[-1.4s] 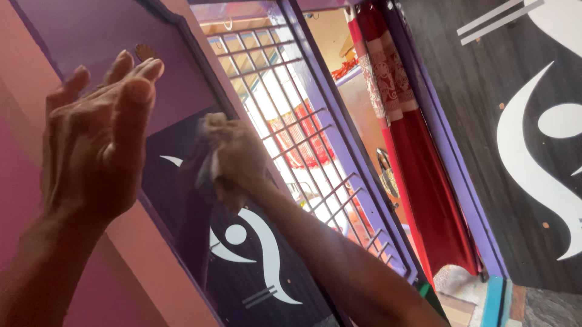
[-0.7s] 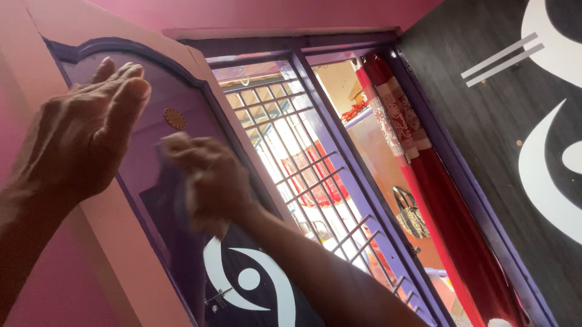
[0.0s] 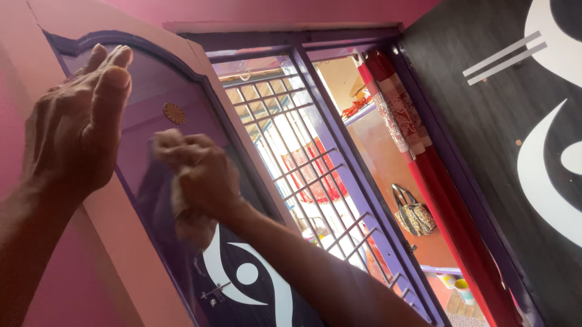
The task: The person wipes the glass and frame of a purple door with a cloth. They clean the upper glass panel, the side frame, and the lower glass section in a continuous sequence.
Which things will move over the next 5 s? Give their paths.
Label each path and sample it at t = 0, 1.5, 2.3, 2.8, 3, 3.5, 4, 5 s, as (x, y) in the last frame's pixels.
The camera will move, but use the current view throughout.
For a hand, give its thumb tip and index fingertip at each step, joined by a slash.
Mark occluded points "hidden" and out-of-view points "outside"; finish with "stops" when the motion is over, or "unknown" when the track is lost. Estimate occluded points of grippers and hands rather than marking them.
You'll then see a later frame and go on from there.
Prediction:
beige cleaning cloth: (185, 189) (227, 176) (133, 122) (139, 121) (149, 168) (152, 173) (158, 198) (222, 202)
left hand: (108, 79)/(120, 63) (182, 125)/(186, 122) (45, 26)/(76, 22) (65, 43)/(96, 95) (49, 31)/(92, 65) (83, 58)/(102, 74) (96, 64)/(97, 108) (118, 70)/(127, 75)
right hand: (187, 162)/(165, 155) (222, 137)/(221, 113) (125, 100)/(107, 76) (118, 88)/(106, 76) (145, 142)/(120, 137) (128, 138)/(105, 123) (152, 172)/(136, 157) (219, 161)/(189, 147)

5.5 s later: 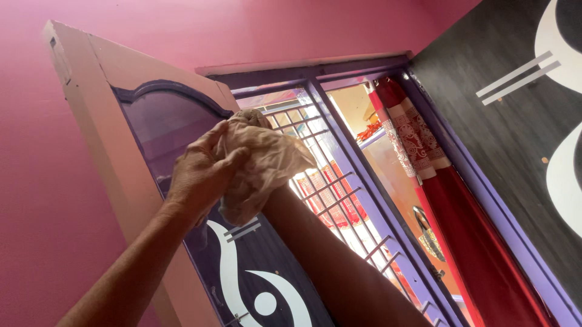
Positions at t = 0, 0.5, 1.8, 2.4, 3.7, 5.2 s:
beige cleaning cloth: (257, 165) (224, 171) (153, 94) (167, 108) (158, 101) (235, 215)
left hand: (244, 150)/(225, 121) (202, 125)/(200, 125) (105, 68)/(121, 62) (78, 74)/(118, 54) (105, 80)/(132, 77) (193, 117)/(179, 105)
right hand: (228, 138)/(219, 134) (234, 151)/(222, 144) (166, 114)/(167, 93) (183, 103)/(181, 87) (167, 106)/(164, 91) (230, 220)/(235, 221)

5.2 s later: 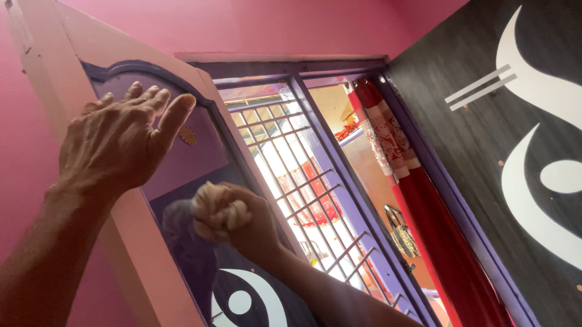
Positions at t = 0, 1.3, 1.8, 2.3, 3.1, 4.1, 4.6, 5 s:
beige cleaning cloth: (218, 211) (191, 154) (172, 91) (167, 74) (178, 85) (160, 114) (193, 161) (217, 195)
left hand: (178, 111)/(161, 99) (75, 65)/(94, 39) (68, 66)/(83, 27) (113, 58)/(128, 51) (139, 67)/(145, 69) (109, 70)/(134, 60) (182, 114)/(162, 88) (167, 94)/(163, 79)
right hand: (213, 216)/(218, 216) (176, 165)/(188, 132) (160, 96)/(165, 75) (172, 71)/(167, 60) (155, 70)/(169, 62) (154, 111)/(152, 103) (138, 122)/(146, 106) (217, 194)/(208, 186)

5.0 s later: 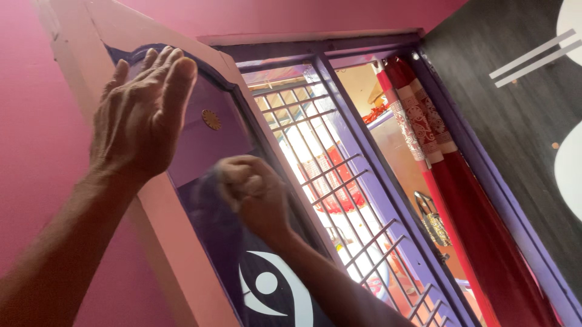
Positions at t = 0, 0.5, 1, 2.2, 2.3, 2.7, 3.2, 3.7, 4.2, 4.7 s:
beige cleaning cloth: (238, 183) (233, 227) (235, 182) (243, 172) (219, 192) (197, 219) (226, 205) (239, 162) (210, 170) (234, 158)
left hand: (180, 73)/(179, 59) (166, 69)/(170, 46) (180, 75)/(190, 78) (226, 99)/(204, 95) (224, 95)/(213, 113) (204, 82)/(206, 79) (188, 58)/(204, 62) (208, 96)/(208, 81) (206, 92)/(213, 80) (119, 38)/(160, 48)
right hand: (238, 182)/(229, 174) (211, 234)/(219, 215) (224, 193)/(234, 173) (250, 177)/(239, 166) (235, 183)/(229, 177) (218, 221)/(211, 209) (250, 196)/(238, 190) (244, 155)/(235, 150) (238, 166)/(221, 155) (239, 152)/(227, 144)

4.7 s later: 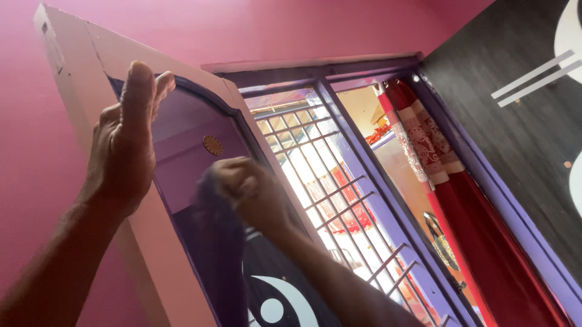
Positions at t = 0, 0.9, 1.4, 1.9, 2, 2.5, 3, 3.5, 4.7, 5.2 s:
beige cleaning cloth: (234, 182) (169, 121) (204, 114) (229, 107) (233, 106) (232, 111) (239, 111) (233, 107) (206, 134) (203, 131)
left hand: (126, 75)/(164, 79) (183, 75)/(165, 69) (228, 80)/(237, 60) (224, 92)/(211, 61) (223, 94)/(211, 67) (232, 93)/(222, 76) (235, 87)/(233, 76) (211, 31)/(217, 47) (225, 62)/(211, 95) (223, 63)/(225, 69)
right hand: (239, 176)/(227, 168) (154, 119)/(158, 110) (185, 115)/(191, 114) (207, 78)/(208, 76) (213, 101)/(221, 90) (226, 113)/(236, 99) (230, 110)/(233, 97) (223, 108)/(225, 96) (196, 117)/(186, 108) (204, 124)/(194, 122)

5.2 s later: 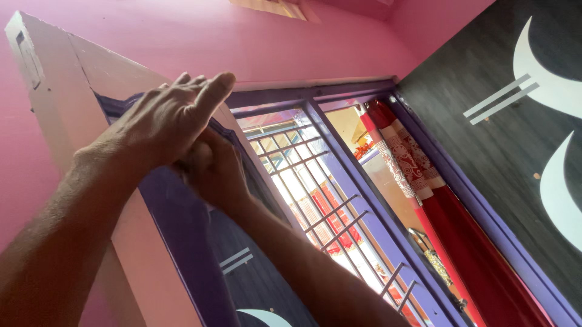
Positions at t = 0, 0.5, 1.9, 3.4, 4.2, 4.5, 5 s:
beige cleaning cloth: (195, 158) (250, 162) (222, 198) outside outside outside outside
left hand: (217, 87)/(217, 94) (225, 87)/(229, 92) (211, 71)/(203, 127) (137, 131)/(153, 122) (186, 326)/(167, 283) outside outside
right hand: (196, 150)/(184, 149) (257, 160)/(250, 149) (209, 187)/(200, 180) outside outside outside outside/(326, 313)

